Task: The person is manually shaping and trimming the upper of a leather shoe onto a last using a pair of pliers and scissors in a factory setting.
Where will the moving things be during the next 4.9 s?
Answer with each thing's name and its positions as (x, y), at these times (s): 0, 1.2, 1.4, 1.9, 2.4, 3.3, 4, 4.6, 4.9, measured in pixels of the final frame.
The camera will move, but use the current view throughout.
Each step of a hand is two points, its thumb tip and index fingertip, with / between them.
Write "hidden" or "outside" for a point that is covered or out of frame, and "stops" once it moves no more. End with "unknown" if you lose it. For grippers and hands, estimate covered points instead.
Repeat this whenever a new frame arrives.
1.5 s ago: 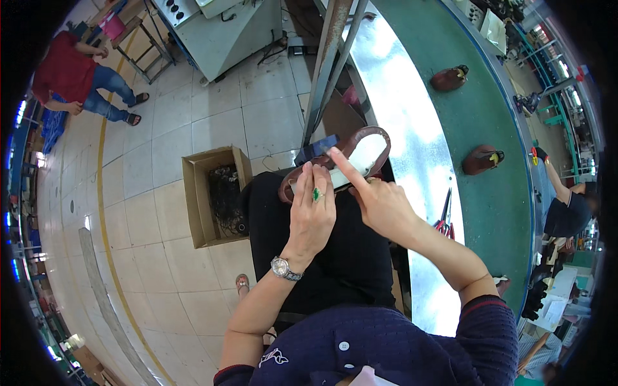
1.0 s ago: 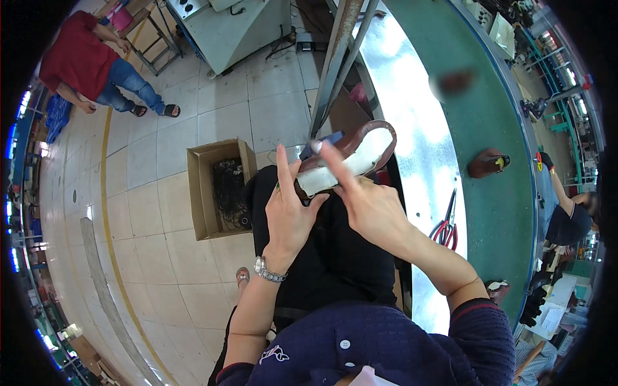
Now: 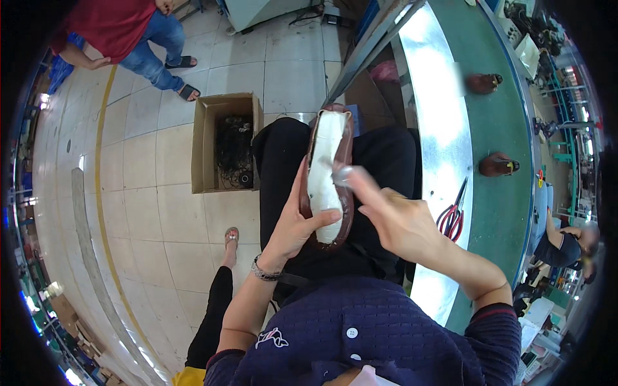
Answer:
green-handled lasting pliers: (353, 183) (327, 133) (310, 147) (321, 158) (334, 177) (310, 187) (337, 221) (333, 132) (422, 138)
left hand: (341, 217)/(311, 162) (331, 163)/(324, 141) (327, 168)/(321, 144) (325, 180)/(318, 149) (305, 186)/(316, 162) (337, 227)/(317, 174) (335, 234)/(328, 192) (337, 159)/(325, 139) (353, 204)/(326, 131)
right hand: (370, 213)/(357, 168) (354, 144)/(306, 119) (344, 159)/(299, 127) (365, 166)/(310, 151) (376, 187)/(320, 170) (353, 202)/(305, 180) (369, 224)/(307, 223) (358, 146)/(311, 120) (420, 152)/(408, 127)

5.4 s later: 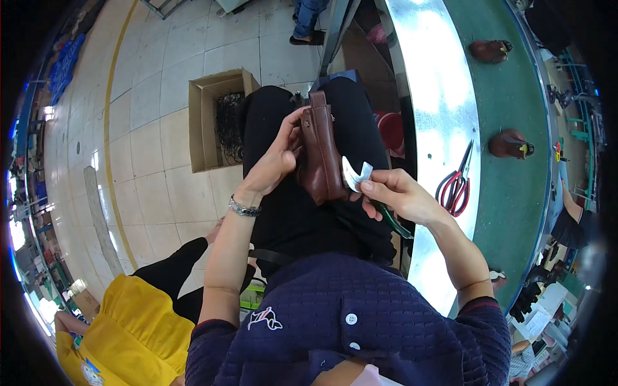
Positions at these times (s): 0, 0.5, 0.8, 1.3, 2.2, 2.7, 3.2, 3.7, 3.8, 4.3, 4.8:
brown leather shoe on a last: (320, 152) (314, 160) (322, 156) (311, 137) (319, 164) (321, 154) (320, 149) (321, 158) (322, 164) (338, 163) (401, 189)
green-handled lasting pliers: (374, 196) (363, 195) (363, 194) (357, 193) (359, 200) (355, 197) (354, 203) (424, 162) (428, 151) (431, 162) (431, 162)
left hand: (300, 173)/(307, 109) (303, 130)/(312, 129) (311, 125)/(316, 129) (297, 103)/(305, 118) (309, 136)/(316, 138) (313, 121)/(315, 132) (314, 116)/(312, 131) (274, 114)/(317, 110) (279, 108)/(329, 122) (308, 61)/(372, 104) (462, 157)/(463, 133)
right hand: (363, 183)/(355, 201) (334, 189)/(373, 215) (333, 187)/(370, 216) (334, 182)/(359, 212) (332, 190)/(370, 221) (332, 190)/(356, 219) (336, 197)/(355, 222) (422, 162)/(428, 162) (433, 159)/(438, 145) (381, 154)/(381, 140) (436, 132)/(418, 124)

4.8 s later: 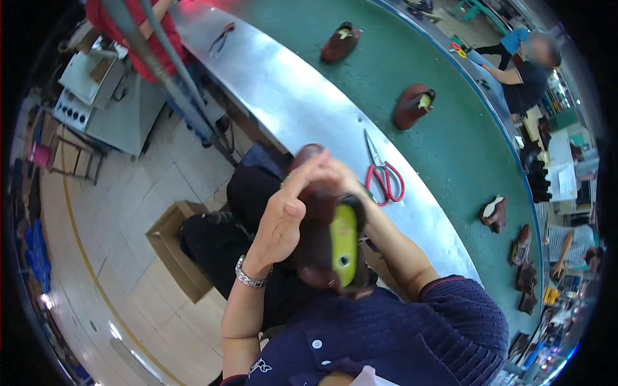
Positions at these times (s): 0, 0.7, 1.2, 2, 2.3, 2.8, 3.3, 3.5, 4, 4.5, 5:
brown leather shoe on a last: (326, 224) (462, 159) stops
brown leather shoe on a last: (413, 106) (413, 106) (416, 118) (237, 241) (237, 234) (226, 262) (238, 245) (242, 239) stops
green-handled lasting pliers: (338, 182) (338, 182) (338, 182) (338, 182) (338, 182) (347, 174) (265, 203) (227, 222) (225, 219) (226, 213) (167, 204)
left hand: (287, 204)/(318, 155) (276, 170)/(302, 169) (302, 208)/(286, 167) (270, 275)/(218, 231) (265, 275)/(214, 230) (186, 249)/(206, 234) (198, 222)/(217, 211) (202, 217)/(195, 204) (199, 213)/(201, 203) (197, 206)/(204, 194) (199, 211)/(199, 194)
right hand: (320, 158)/(306, 163) (436, 125)/(432, 123) (443, 80)/(446, 89) (190, 221)/(204, 221) (259, 160)/(258, 151) (354, 183)/(359, 165) (271, 213)/(264, 184) (240, 231)/(229, 196) (235, 228)/(223, 197) (242, 217)/(220, 192) (199, 204)/(154, 174)

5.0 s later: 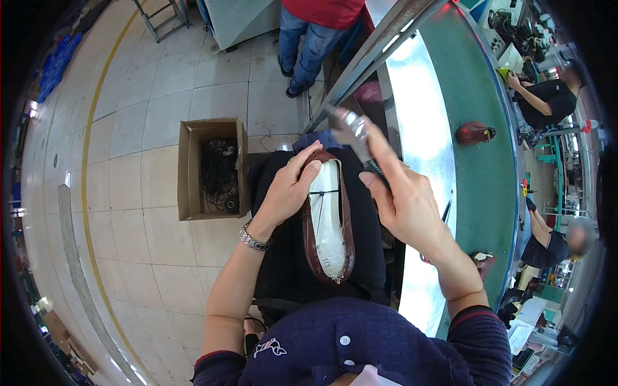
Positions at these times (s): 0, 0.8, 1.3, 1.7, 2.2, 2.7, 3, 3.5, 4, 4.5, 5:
brown leather shoe on a last: (327, 214) (322, 220) (321, 217) (318, 216) (326, 215) (331, 218) (333, 216) (333, 216) (363, 168) (352, 156) (357, 164)
green-handled lasting pliers: (367, 156) (338, 180) (424, 193) (423, 200) (423, 200) (423, 200) (423, 200) (423, 200) (427, 199) (418, 182) (402, 180)
red-handled scissors: (441, 227) (441, 227) (441, 227) (440, 247) (387, 284) (403, 273) (442, 239) (461, 242) stops
black thread: (322, 194) (322, 194) (322, 194) (326, 202) (326, 202) (338, 198) (336, 219) hidden hidden hidden hidden
left hand: (316, 164)/(320, 146) (315, 183)/(301, 148) (333, 231)/(300, 184) (306, 219)/(286, 235) (308, 228)/(293, 242) (328, 198)/(324, 178) (307, 198)/(306, 195) (217, 168)/(191, 146) (383, 168)/(379, 142) (367, 116)/(352, 113) (362, 185)/(370, 140)
right hand: (367, 174)/(375, 117) (347, 193)/(337, 145) (418, 203)/(434, 187) (434, 252)/(443, 253) (391, 283)/(357, 283) (369, 272)/(369, 274) (428, 243)/(436, 237) (425, 197)/(437, 192) (429, 187)/(425, 181) (411, 181)/(401, 151) (396, 191)/(397, 159)

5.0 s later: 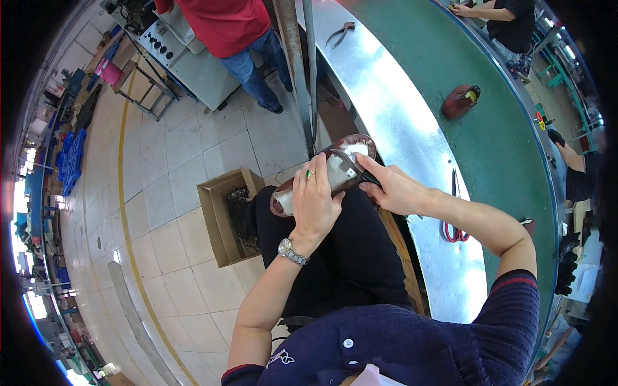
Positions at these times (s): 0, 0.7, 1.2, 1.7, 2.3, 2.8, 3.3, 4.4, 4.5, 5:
brown leather shoe on a last: (324, 177) (322, 172) (323, 176) (323, 173) (323, 171) (322, 170) (322, 168) (304, 230) (292, 231) (309, 228)
green-handled lasting pliers: (365, 175) (363, 150) (365, 145) (345, 133) (339, 148) (333, 160) (324, 172) (341, 225) (330, 235) (307, 247)
left hand: (337, 193)/(320, 152) (337, 187)/(327, 158) (338, 185)/(328, 156) (337, 183)/(326, 158) (337, 181)/(331, 163) (321, 193)/(305, 162) (317, 194)/(309, 170) (310, 253)/(283, 230) (277, 242)/(268, 240) (294, 252)/(288, 247)
right hand: (367, 187)/(357, 157) (365, 160)/(357, 135) (367, 153)/(358, 126) (357, 151)/(337, 108) (357, 154)/(342, 110) (357, 171)/(322, 137) (342, 182)/(310, 148) (353, 236)/(333, 193) (343, 245)/(324, 209) (332, 255)/(297, 233)

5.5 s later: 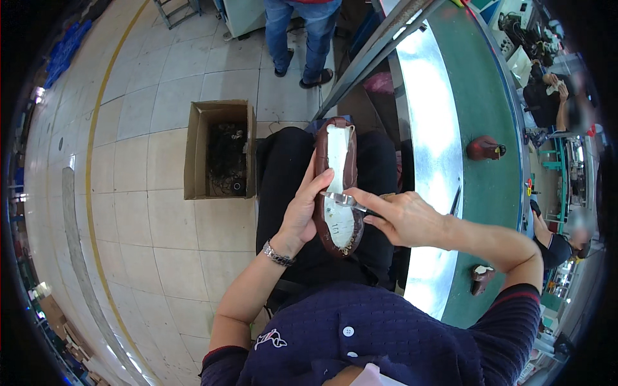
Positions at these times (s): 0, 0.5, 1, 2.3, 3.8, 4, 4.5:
brown leather shoe on a last: (337, 186) (334, 192) (330, 188) (329, 186) (348, 202) (351, 216) (352, 223)
green-handled lasting pliers: (357, 205) (345, 147) (340, 164) (327, 244) (395, 239) (388, 250) (388, 255)
left hand: (329, 171)/(327, 148) (335, 174)/(326, 149) (335, 186)/(325, 155) (318, 237)/(322, 199) (343, 250)/(323, 166) (337, 231)/(338, 169) (363, 203)/(356, 195)
right hand: (372, 221)/(350, 189) (374, 161)/(334, 133) (354, 180)/(322, 149) (357, 236)/(299, 249) (389, 239)/(379, 231) (382, 238)/(370, 255) (374, 251)/(393, 267)

